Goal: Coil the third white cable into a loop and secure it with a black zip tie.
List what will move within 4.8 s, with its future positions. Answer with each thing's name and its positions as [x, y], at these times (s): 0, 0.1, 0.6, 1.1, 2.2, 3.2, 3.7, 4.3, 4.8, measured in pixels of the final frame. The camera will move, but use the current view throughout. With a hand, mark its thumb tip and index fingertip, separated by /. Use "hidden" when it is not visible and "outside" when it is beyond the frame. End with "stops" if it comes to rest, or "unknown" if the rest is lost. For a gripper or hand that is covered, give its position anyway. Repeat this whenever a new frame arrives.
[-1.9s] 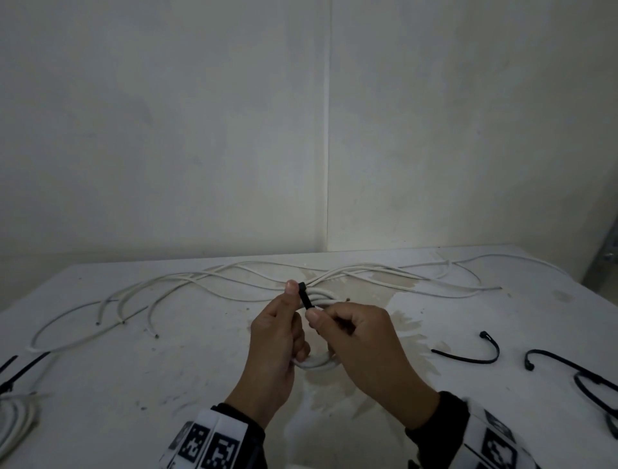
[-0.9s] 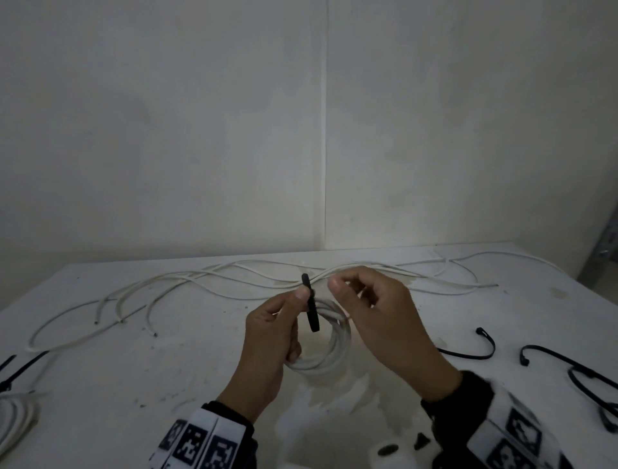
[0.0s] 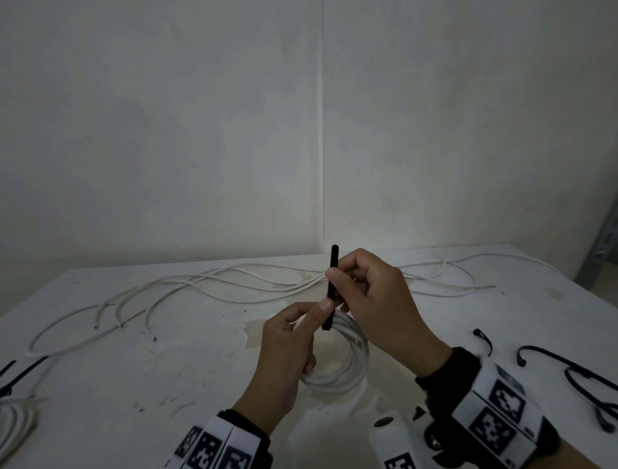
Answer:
coiled white cable: [336, 355] [338, 356] [328, 356] [294, 328] [260, 349] [271, 356] [257, 351] [198, 363] [125, 399]
black zip tie: [331, 287] [337, 281] [325, 282] [290, 266] [250, 278] [274, 274] [263, 268] [203, 301] [134, 337]
left hand: [330, 301]/[334, 316] [330, 301]/[336, 316] [321, 304]/[325, 319] [270, 300]/[289, 312] [253, 312]/[261, 302] [264, 305]/[274, 311] [252, 303]/[259, 307] [173, 343]/[185, 332] [101, 371]/[104, 373]
right hand: [325, 268]/[332, 278] [332, 258]/[337, 268] [321, 260]/[323, 272] [299, 289]/[292, 306] [264, 312]/[258, 316] [260, 287]/[269, 307] [250, 280]/[255, 297] [209, 323]/[196, 349] [149, 349]/[156, 329]

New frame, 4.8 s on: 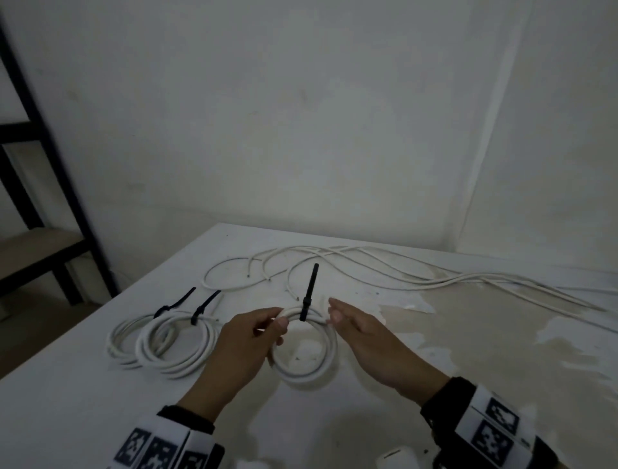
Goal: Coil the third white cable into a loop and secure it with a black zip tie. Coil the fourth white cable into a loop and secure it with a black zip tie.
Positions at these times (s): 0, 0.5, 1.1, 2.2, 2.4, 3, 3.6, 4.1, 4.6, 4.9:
coiled white cable: [302, 346] [203, 350] [182, 346] stops
black zip tie: [310, 293] [213, 308] hidden [211, 310] [211, 310] [211, 310] [211, 310] [211, 310] [211, 310] hidden
long white cable: [454, 278] [454, 278] [454, 278] [389, 275] [388, 253] [397, 277] [423, 287] [434, 303] [439, 302] [439, 296]
left hand: [285, 315]/[294, 318] [192, 318]/[193, 333] [261, 286]/[257, 282] [267, 266]/[262, 265] [279, 241]/[283, 245] [362, 240]/[368, 244] [444, 274]/[450, 305] [473, 268]/[484, 297] [470, 264]/[481, 286] [479, 265]/[484, 275]
right hand: [329, 308]/[324, 291] [374, 303]/[380, 291] [392, 307]/[404, 291] [397, 271]/[393, 271] [403, 252]/[397, 253] [428, 275]/[419, 282] [474, 266]/[456, 274] [497, 264]/[487, 274] [495, 268]/[483, 266] [491, 266]/[487, 263]

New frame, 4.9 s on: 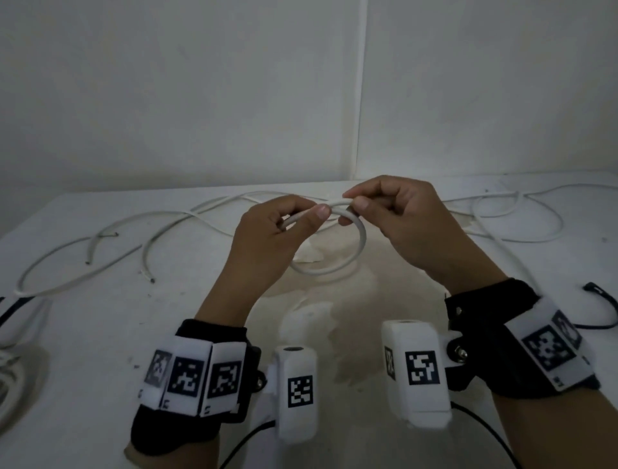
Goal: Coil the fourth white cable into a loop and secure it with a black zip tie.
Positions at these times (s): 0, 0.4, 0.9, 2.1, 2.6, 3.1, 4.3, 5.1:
long white cable: [326, 239] [329, 232] [327, 229] [333, 221] [351, 218] [349, 218] [348, 212] [356, 195]
left hand: [330, 203]/[332, 216] [323, 193]/[331, 218] [322, 195]/[333, 222] [299, 174]/[320, 198] [319, 207]/[337, 219] [347, 205]/[350, 215] [311, 176]/[333, 210] [312, 176]/[339, 208]
right hand: [350, 200]/[340, 198] [350, 195]/[346, 197] [355, 194]/[350, 200] [363, 184]/[358, 195] [376, 177]/[374, 187] [377, 172]/[374, 184] [372, 171]/[376, 185] [391, 157]/[392, 169]

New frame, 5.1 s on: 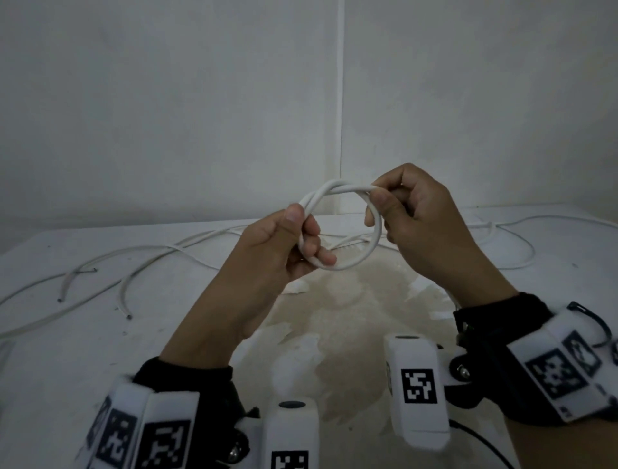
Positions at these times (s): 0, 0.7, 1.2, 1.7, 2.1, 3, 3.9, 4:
long white cable: [339, 225] [276, 183] [271, 192] [288, 227] [310, 235] [318, 265] [273, 202] [252, 192]
left hand: [295, 203]/[321, 232] [205, 167]/[234, 192] [219, 177]/[245, 203] [274, 202]/[293, 234] [298, 216]/[308, 257] [296, 217]/[317, 260] [219, 162]/[233, 202] [188, 157]/[206, 196]
right hand: [368, 187]/[369, 197] [372, 199]/[373, 204] [349, 228]/[349, 223] [304, 248]/[305, 256] [294, 241]/[316, 247] [317, 208]/[317, 235] [345, 199]/[330, 187] [345, 203]/[335, 198]

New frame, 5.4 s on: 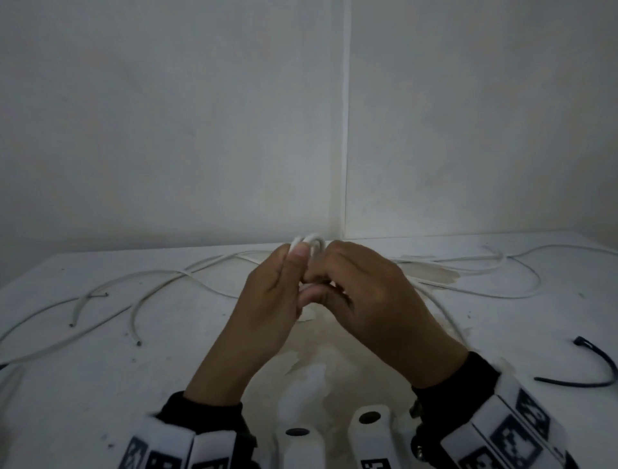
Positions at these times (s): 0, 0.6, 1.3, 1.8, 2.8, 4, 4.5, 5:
long white cable: [311, 247] [334, 297] [329, 272] [344, 280] [340, 306] [333, 280] [328, 276] [321, 271]
left hand: [305, 238]/[313, 281] [335, 254]/[316, 297] [285, 223]/[293, 275] [307, 235]/[326, 267] [317, 240]/[339, 286] [300, 219]/[299, 268] [285, 215]/[288, 262] [284, 215]/[289, 264]
right hand: [298, 277]/[310, 281] [351, 237]/[339, 239] [350, 223]/[332, 242] [355, 231]/[337, 237] [344, 244]/[336, 258] [357, 229]/[340, 245] [357, 223]/[335, 264] [344, 249]/[324, 261]

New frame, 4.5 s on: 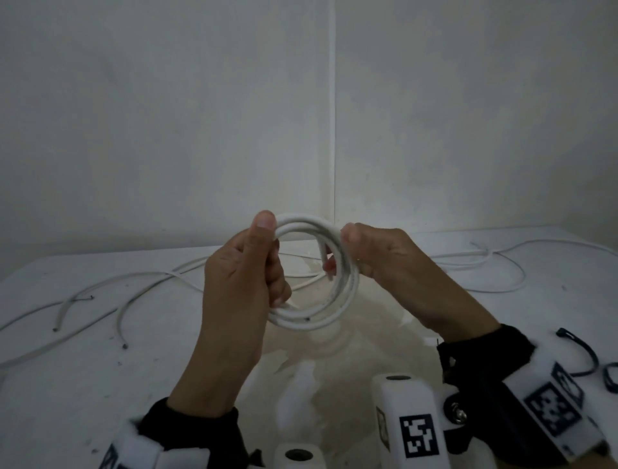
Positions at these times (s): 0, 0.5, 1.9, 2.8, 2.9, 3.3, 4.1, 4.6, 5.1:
long white cable: [311, 272] [304, 267] [289, 258] [320, 286] [320, 284] [325, 269] [313, 279] [325, 284] [334, 291]
left hand: [267, 212]/[270, 259] [266, 212]/[271, 261] [244, 203]/[256, 259] [283, 217]/[306, 273] [283, 217]/[306, 269] [294, 225]/[318, 265] [283, 218]/[295, 273] [297, 222]/[314, 271] [306, 233]/[326, 278]
right hand: [337, 219]/[319, 261] [326, 245]/[308, 258] [315, 264]/[310, 240] [322, 236]/[307, 247] [327, 233]/[305, 238] [349, 210]/[321, 228] [329, 228]/[301, 231] [326, 222]/[318, 247] [331, 227]/[311, 240]

